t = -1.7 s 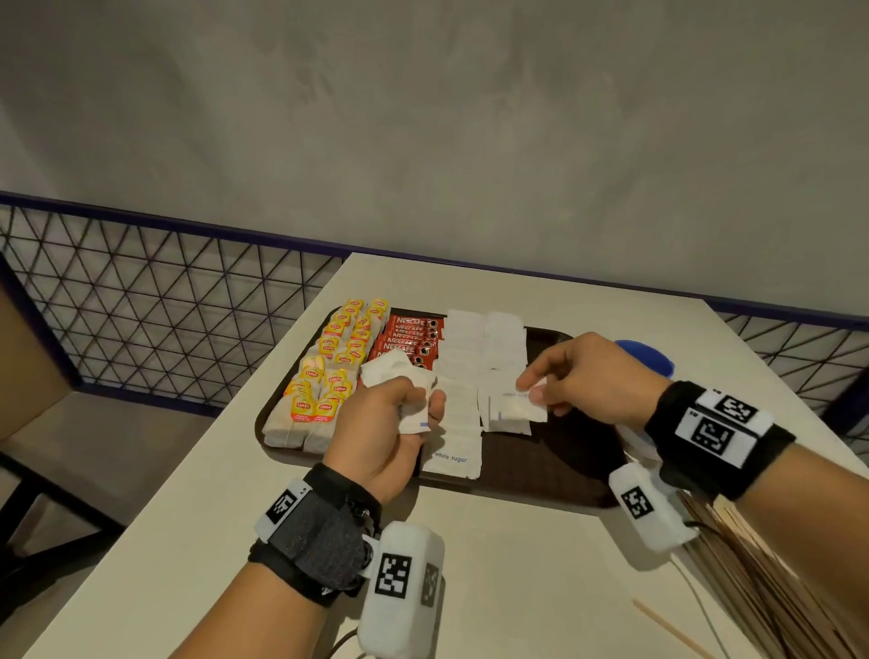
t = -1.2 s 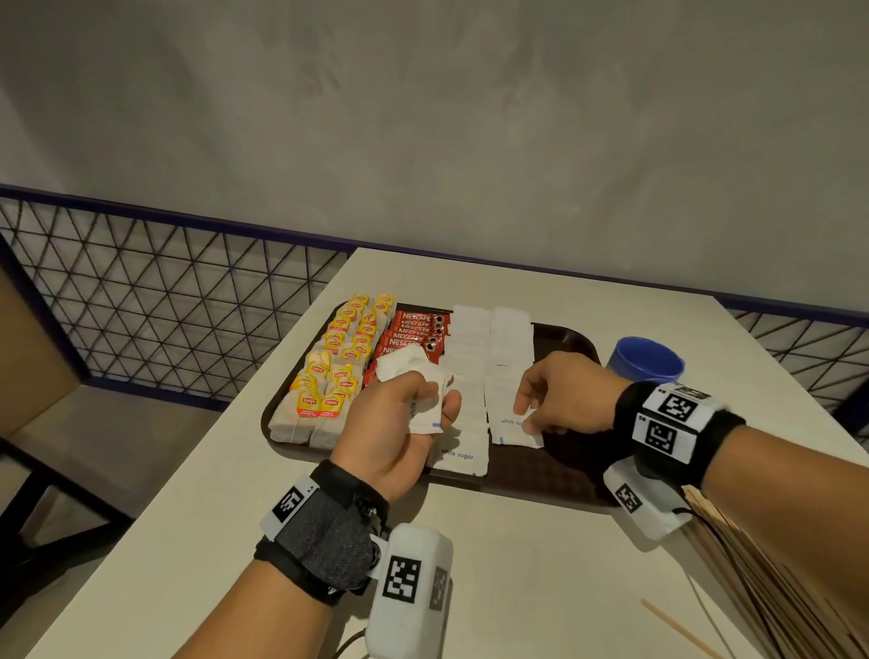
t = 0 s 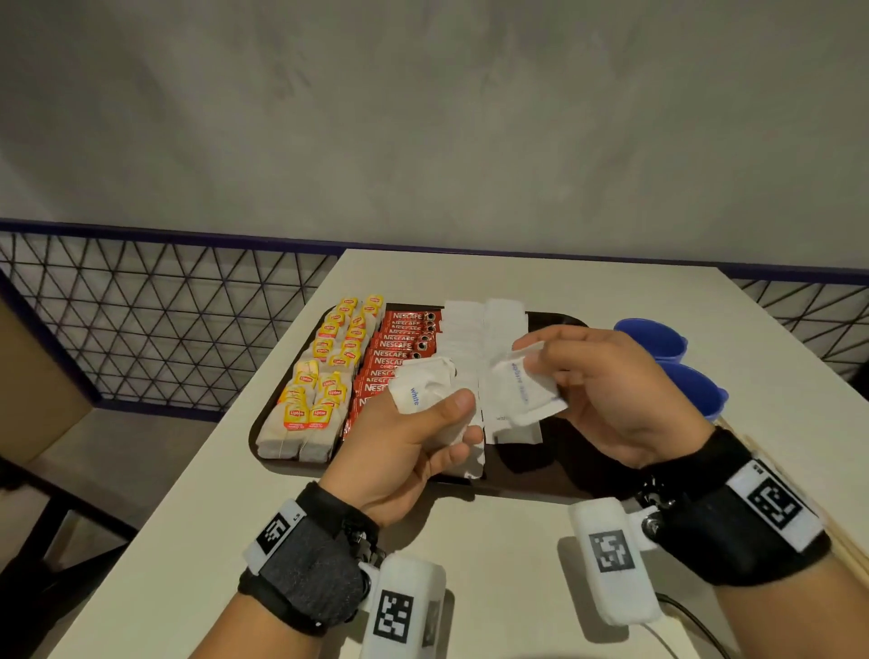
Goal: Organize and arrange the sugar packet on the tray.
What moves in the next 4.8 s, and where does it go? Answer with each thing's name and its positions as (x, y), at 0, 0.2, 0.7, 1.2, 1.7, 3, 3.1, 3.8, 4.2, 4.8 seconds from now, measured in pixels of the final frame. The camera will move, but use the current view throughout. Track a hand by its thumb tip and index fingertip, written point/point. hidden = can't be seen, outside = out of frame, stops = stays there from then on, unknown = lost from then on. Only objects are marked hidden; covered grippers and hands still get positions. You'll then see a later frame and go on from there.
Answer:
stack of white sugar packets: (424, 387) (429, 389) (416, 381) (393, 375) (395, 375) (402, 379) (407, 380) (421, 383) (398, 378) (400, 377)
white sugar packet: (523, 389) (517, 398) (487, 380) (472, 410) (516, 418) (508, 432) (511, 439) (511, 439) (511, 439) hidden
white sugar packet: hidden hidden hidden hidden hidden hidden hidden (485, 391) (517, 405) (512, 447)
left hand: (465, 396)/(466, 371) (459, 396)/(466, 371) (464, 403)/(462, 359) (446, 393)/(434, 366) (441, 393)/(434, 369) (420, 405)/(436, 377) (418, 410)/(435, 376) (464, 404)/(456, 367) (427, 375)/(429, 366) (423, 378)/(423, 361)
right hand: (531, 365)/(514, 359) (515, 378)/(497, 366) (503, 398)/(500, 360) (495, 417)/(479, 385) (536, 416)/(524, 385) (510, 444)/(519, 422) (499, 414)/(516, 403) (511, 389)/(505, 382) (534, 416)/(525, 394) (518, 446)/(518, 427)

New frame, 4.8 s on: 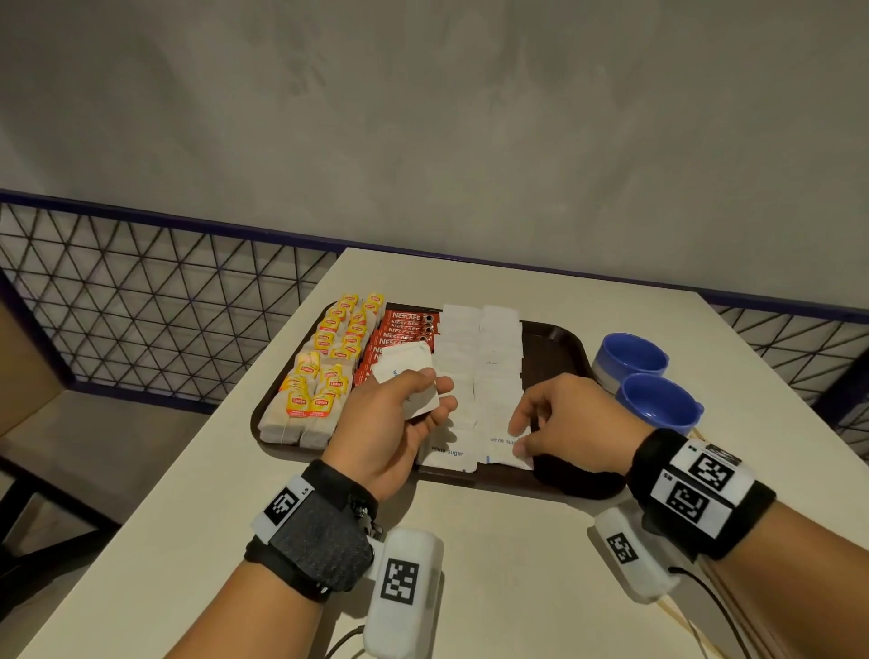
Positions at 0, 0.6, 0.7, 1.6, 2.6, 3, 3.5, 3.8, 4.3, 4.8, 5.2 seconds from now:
stack of white sugar packets: (406, 371) (405, 370) (406, 372) (400, 370) (403, 371) (405, 372) (413, 379) (426, 381) (458, 397) (447, 399) (450, 401)
left hand: (428, 373)/(429, 357) (425, 372)/(425, 357) (428, 373)/(428, 359) (422, 371)/(422, 357) (426, 375)/(428, 364) (427, 375)/(429, 362) (418, 394)/(428, 366) (425, 397)/(440, 365) (478, 408)/(485, 380) (470, 402)/(480, 380) (461, 388)/(475, 377)
right hand: (511, 444)/(511, 426) (530, 362)/(519, 352) (549, 346)/(537, 337) (526, 337)/(524, 338) (526, 345)/(524, 350) (537, 362)/(532, 371) (541, 406)/(524, 412) (537, 395)/(526, 390) (490, 383)/(486, 362) (477, 410)/(485, 381) (490, 414)/(494, 387)

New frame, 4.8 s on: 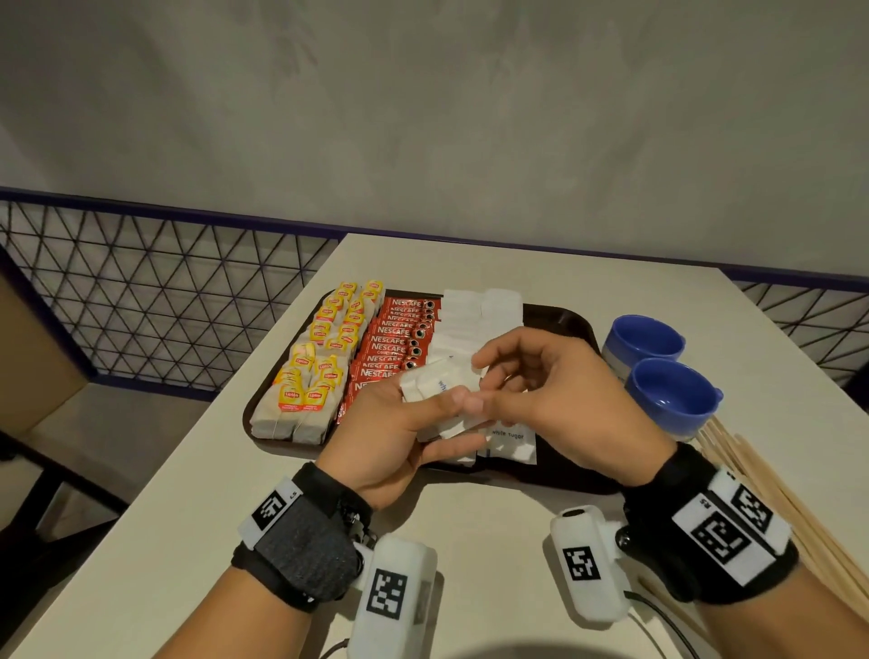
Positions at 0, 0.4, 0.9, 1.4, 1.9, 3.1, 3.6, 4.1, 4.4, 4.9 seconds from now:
stack of white sugar packets: (440, 391) (443, 393) (427, 382) (414, 379) (411, 384) (473, 418) (436, 397) (419, 385) (404, 380) (404, 380)
white sugar packet: hidden hidden (494, 380) (487, 377) (505, 432) (514, 459) (514, 459) (514, 459) hidden hidden
white sugar packet: hidden hidden hidden hidden hidden hidden (516, 389) (500, 410) (517, 448) (500, 449)
left hand: (463, 394)/(475, 370) (454, 379)/(471, 367) (461, 387)/(464, 367) (455, 386)/(452, 354) (433, 384)/(435, 375) (490, 434)/(506, 396) (457, 383)/(467, 369) (459, 392)/(450, 370) (447, 377)/(433, 360) (444, 377)/(430, 356)
right hand: (469, 403)/(479, 371) (486, 406)/(489, 377) (505, 385)/(494, 374) (499, 407)/(497, 348) (515, 415)/(511, 414) (486, 389)/(488, 366) (511, 362)/(499, 356) (509, 411)/(502, 393) (521, 446)/(512, 416) (495, 463)/(499, 434)

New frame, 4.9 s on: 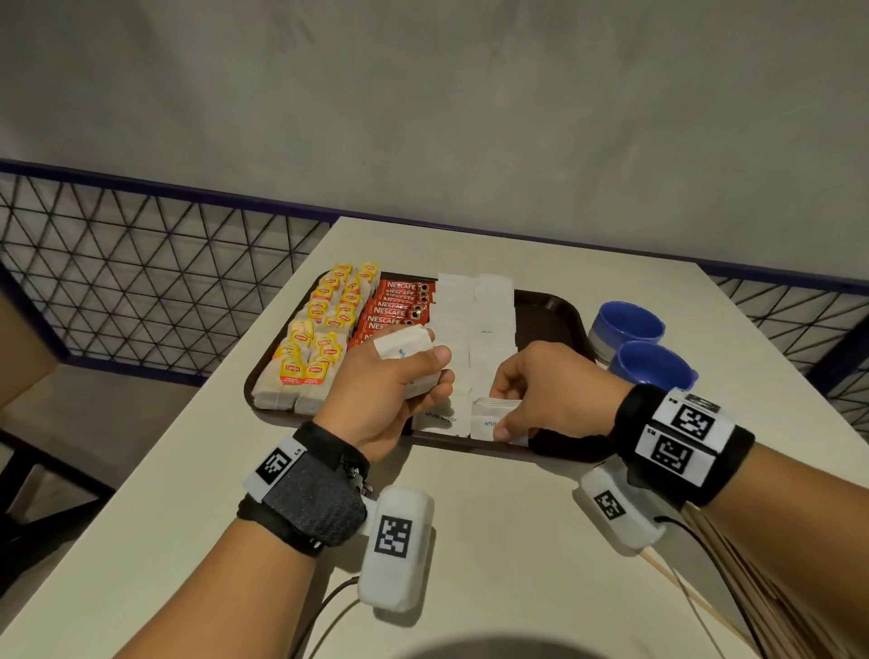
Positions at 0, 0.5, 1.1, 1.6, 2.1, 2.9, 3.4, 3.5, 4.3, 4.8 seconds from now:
stack of white sugar packets: (407, 353) (408, 353) (441, 367) (431, 381) (430, 374) hidden hidden hidden hidden hidden
white sugar packet: hidden hidden (462, 357) (499, 376) (483, 376) (493, 419) (495, 422) stops
white sugar packet: hidden hidden hidden hidden hidden (414, 355) (409, 355) (408, 354) (493, 361) (487, 371)
left hand: (446, 351)/(432, 332) (447, 352)/(433, 333) (454, 394)/(479, 344) (453, 350)/(459, 355) (468, 372)/(461, 359) (413, 344)/(416, 310) (406, 363)/(409, 326) (406, 364)/(419, 331) (471, 361)/(470, 359) (457, 371)/(452, 368)
right hand: (490, 435)/(494, 408) (490, 409)/(488, 397) (480, 343)/(481, 327) (512, 361)/(493, 359) (504, 376)/(501, 362) (498, 418)/(493, 397) (501, 425)/(498, 403) (500, 425)/(501, 395) (496, 358)/(495, 335) (506, 375)/(513, 354)

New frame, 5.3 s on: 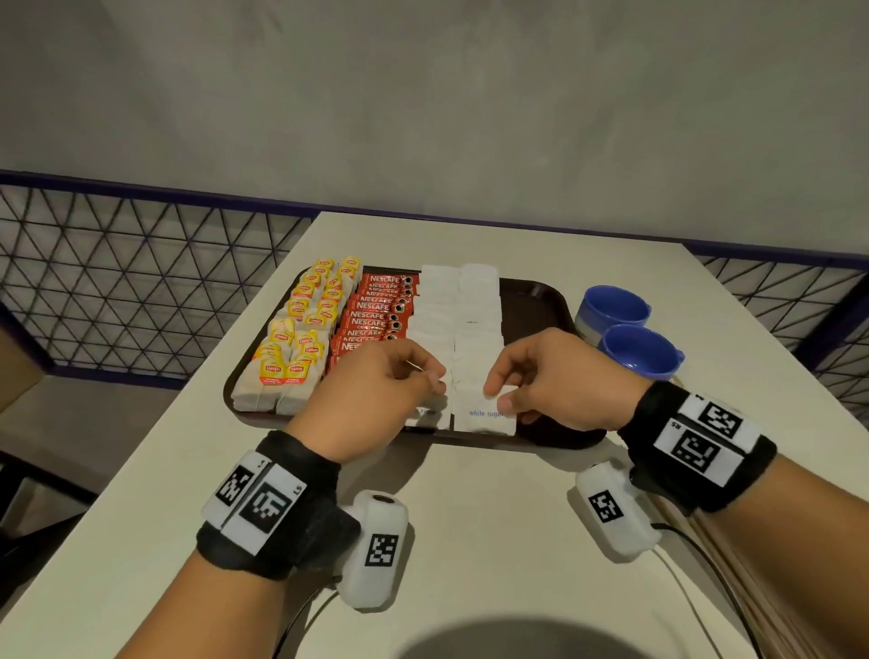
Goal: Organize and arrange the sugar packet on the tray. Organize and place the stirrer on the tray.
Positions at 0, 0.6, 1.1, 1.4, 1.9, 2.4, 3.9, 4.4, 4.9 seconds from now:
bundle of wooden stirrers: (740, 550) (740, 550) (740, 550) (740, 550) (740, 550) (740, 550) (740, 550) (748, 534) (737, 545)
left hand: (432, 373)/(446, 375) (481, 411)/(492, 413) (485, 422)/(497, 410) (480, 427)/(473, 392) (446, 449)/(427, 380) (393, 424)/(385, 399) (726, 564)/(762, 466) (696, 565)/(772, 436) (697, 560)/(756, 478)
right hand: (496, 404)/(490, 395) (497, 400)/(492, 377) (504, 391)/(506, 382) (511, 387)/(508, 395) (488, 473)/(509, 443) (484, 457)/(516, 434) (793, 534)/(814, 479) (759, 626)/(769, 474) (759, 583)/(789, 554)

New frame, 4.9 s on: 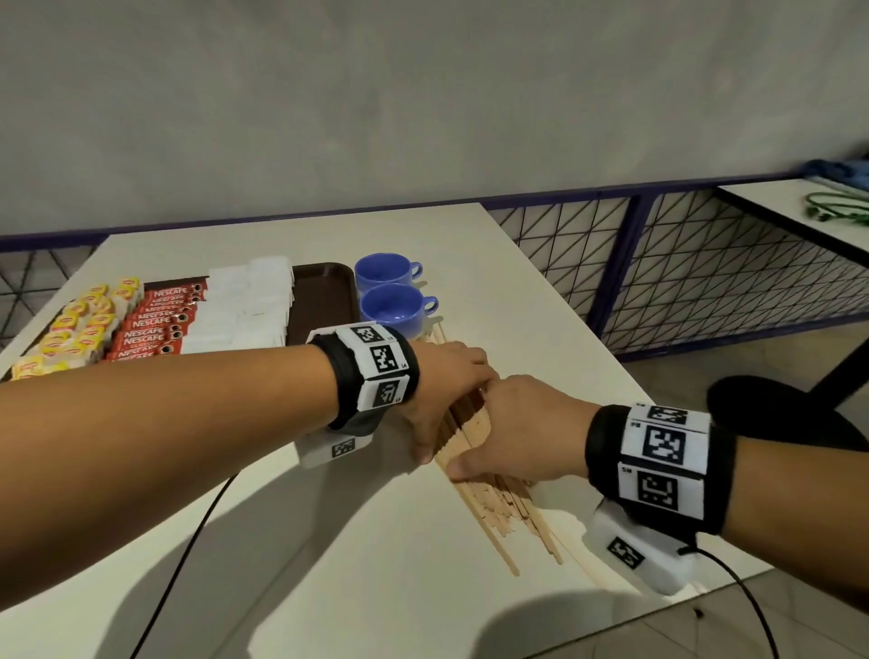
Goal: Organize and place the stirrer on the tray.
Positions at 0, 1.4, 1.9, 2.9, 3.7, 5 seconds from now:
bundle of wooden stirrers: (475, 442) (460, 445) (465, 445) (466, 457) (476, 472) (303, 295)
left hand: (429, 464)/(487, 384) (432, 457)/(469, 420) (448, 455)/(470, 428) (451, 473)/(475, 450) (453, 482)/(467, 476) (348, 263)/(338, 296)
right hand: (444, 465)/(483, 436) (514, 535)/(542, 505) (495, 547)/(509, 491) (502, 532)/(484, 467) (527, 527)/(533, 522) (436, 449)/(481, 451)

